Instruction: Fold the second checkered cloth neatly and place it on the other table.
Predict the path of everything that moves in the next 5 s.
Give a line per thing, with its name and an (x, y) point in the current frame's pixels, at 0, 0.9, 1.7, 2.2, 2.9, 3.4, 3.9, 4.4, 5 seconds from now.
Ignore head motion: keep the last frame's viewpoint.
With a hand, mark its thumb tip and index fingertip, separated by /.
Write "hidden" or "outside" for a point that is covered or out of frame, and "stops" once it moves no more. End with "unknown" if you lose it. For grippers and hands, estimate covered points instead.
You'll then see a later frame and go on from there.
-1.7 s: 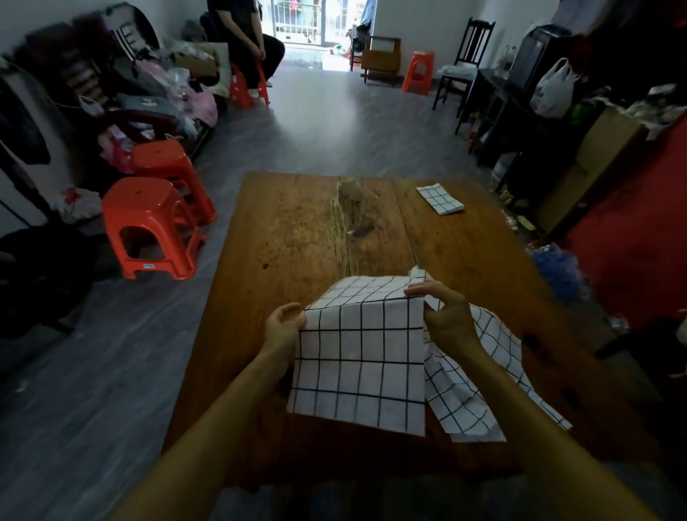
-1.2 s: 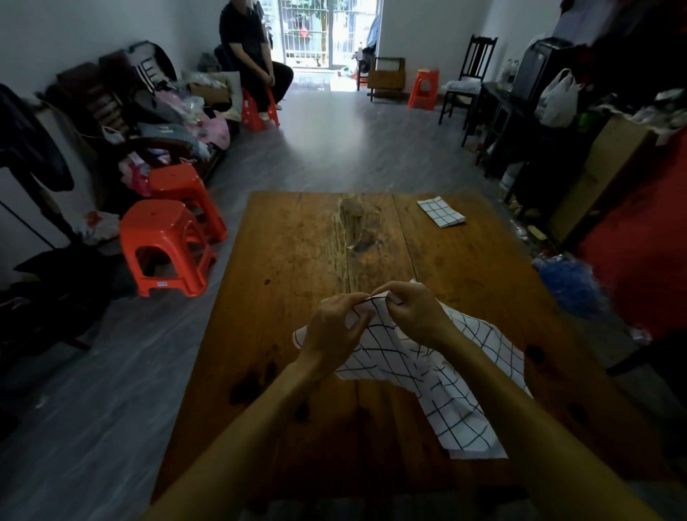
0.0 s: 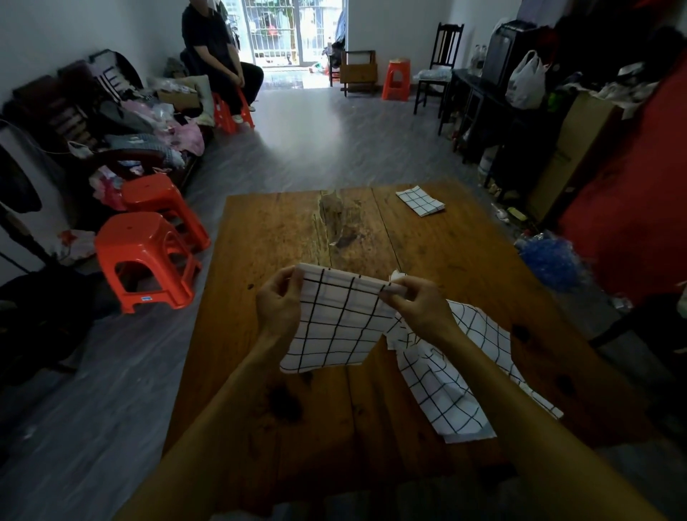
white checkered cloth: (336, 319) (345, 320) (349, 324) (358, 321) (361, 320) (350, 297) (352, 296) (367, 292) (350, 330)
left hand: (298, 268)/(305, 269) (333, 280)/(340, 286) (335, 291)/(336, 290) (324, 305)/(327, 301) (356, 280)/(350, 266) (307, 259)/(314, 259) (306, 258)/(311, 260) (332, 294)/(331, 279) (329, 290)/(339, 287)
right hand: (380, 292)/(381, 291) (353, 289)/(357, 271) (358, 273)/(352, 274) (374, 253)/(370, 250) (362, 260)/(358, 256) (397, 254)/(395, 258) (401, 252)/(397, 257) (405, 267)/(406, 257) (391, 279)/(378, 268)

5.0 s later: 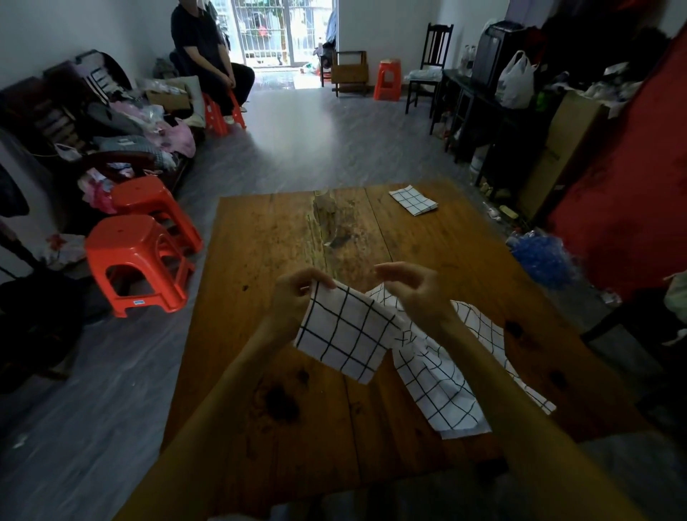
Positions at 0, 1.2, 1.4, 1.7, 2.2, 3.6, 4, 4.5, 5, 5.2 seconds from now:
white checkered cloth: (346, 329) (345, 315) (338, 311) (342, 315) (352, 298) (343, 308) (342, 335) (331, 322) (327, 339) (333, 344)
left hand: (325, 290)/(334, 286) (328, 269)/(330, 267) (312, 261)/(313, 260) (332, 273)/(332, 272) (320, 275)/(317, 277) (321, 254)/(320, 256) (333, 272)/(332, 275) (316, 261)/(314, 262) (319, 279)/(321, 279) (328, 284)/(330, 284)
right hand: (385, 278)/(372, 267) (358, 286)/(354, 283) (373, 301)/(368, 298) (365, 304)/(368, 286) (380, 271)/(373, 266) (374, 303)/(369, 305) (361, 313)/(360, 295) (360, 308)/(350, 314) (364, 331)/(361, 323) (338, 310)/(333, 308)

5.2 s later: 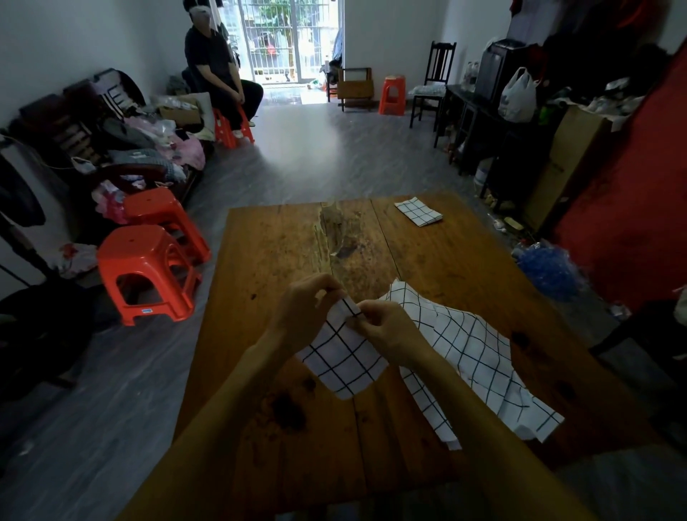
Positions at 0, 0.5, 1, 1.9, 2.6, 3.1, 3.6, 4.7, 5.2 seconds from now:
white checkered cloth: (342, 350) (351, 342) (304, 404) outside outside outside (59, 219) (209, 141) (269, 128)
left hand: (337, 291)/(340, 292) (333, 333)/(329, 323) (284, 405)/(273, 388) outside outside outside (14, 203)/(19, 195) (189, 116)/(192, 106) (258, 106)/(264, 100)
right hand: (347, 317)/(343, 315) (372, 317)/(368, 311) (326, 388)/(325, 365) outside outside outside (32, 201)/(35, 182) (201, 124)/(214, 115) (264, 116)/(276, 109)

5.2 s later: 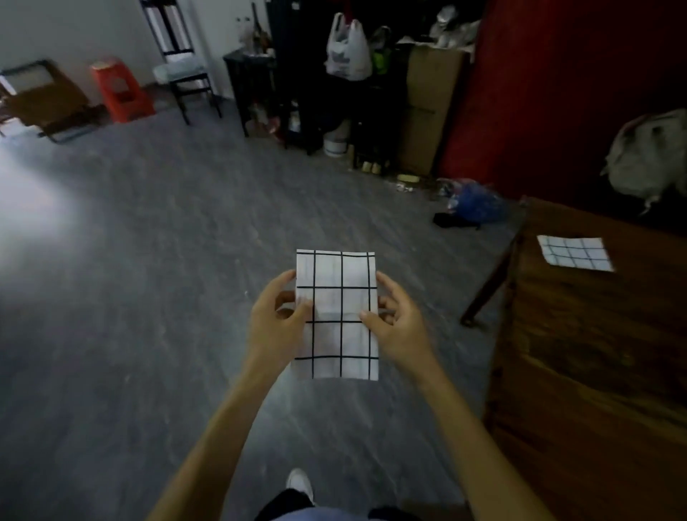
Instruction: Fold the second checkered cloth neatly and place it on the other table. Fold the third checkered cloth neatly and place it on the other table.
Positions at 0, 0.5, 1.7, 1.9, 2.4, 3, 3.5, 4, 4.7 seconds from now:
white checkered cloth: (337, 315) (443, 271) (567, 305) (574, 299) (586, 299) stops
left hand: (308, 298)/(301, 269) (433, 236)/(442, 218) (601, 272)/(618, 272) (631, 280)/(646, 286) outside unknown
right hand: (360, 310)/(375, 272) (465, 263)/(488, 248) (611, 315)/(632, 333) (637, 317)/(655, 335) outside unknown

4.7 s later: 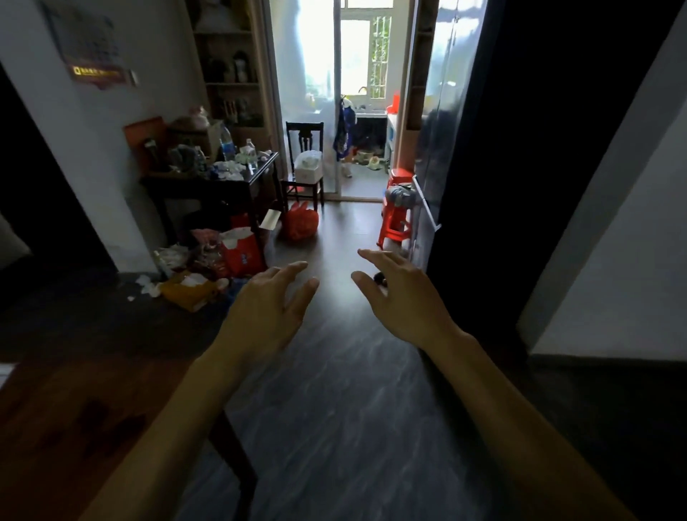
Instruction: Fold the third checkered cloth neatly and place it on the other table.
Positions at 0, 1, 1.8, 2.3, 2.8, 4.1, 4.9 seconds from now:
left hand: (317, 278)/(307, 260) (203, 199)/(194, 199) (95, 206)/(82, 213) outside outside outside outside
right hand: (353, 273)/(359, 251) (221, 192)/(219, 187) (102, 199)/(91, 198) outside outside outside outside

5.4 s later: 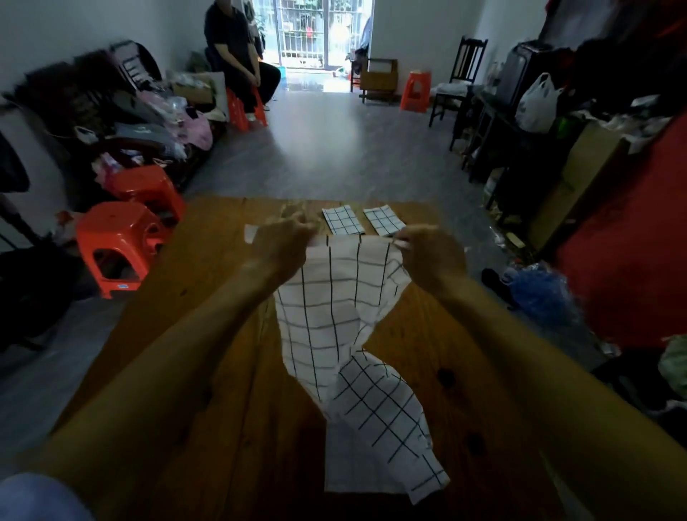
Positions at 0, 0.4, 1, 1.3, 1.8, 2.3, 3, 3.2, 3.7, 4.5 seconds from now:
white checkered cloth: (333, 295) (306, 249) (288, 354) (266, 404) (254, 418) (268, 402) (268, 405) (266, 402) (267, 394) (268, 382)
left hand: (304, 230)/(313, 230) (279, 212)/(281, 196) (225, 417)/(235, 401) (204, 489)/(213, 473) (161, 457)/(163, 466) (209, 366)/(215, 362) (245, 400)/(246, 377) (264, 436)/(264, 399) (260, 451)/(274, 406) (251, 424)/(258, 392)
right hand: (400, 240)/(395, 244) (402, 231)/(409, 220) (362, 394)/(346, 395) (340, 462)/(333, 467) (317, 421)/(320, 424) (311, 349)/(313, 356) (294, 375)/(298, 351) (298, 405)/(304, 382) (315, 455)/(315, 418) (320, 423)/(319, 398)

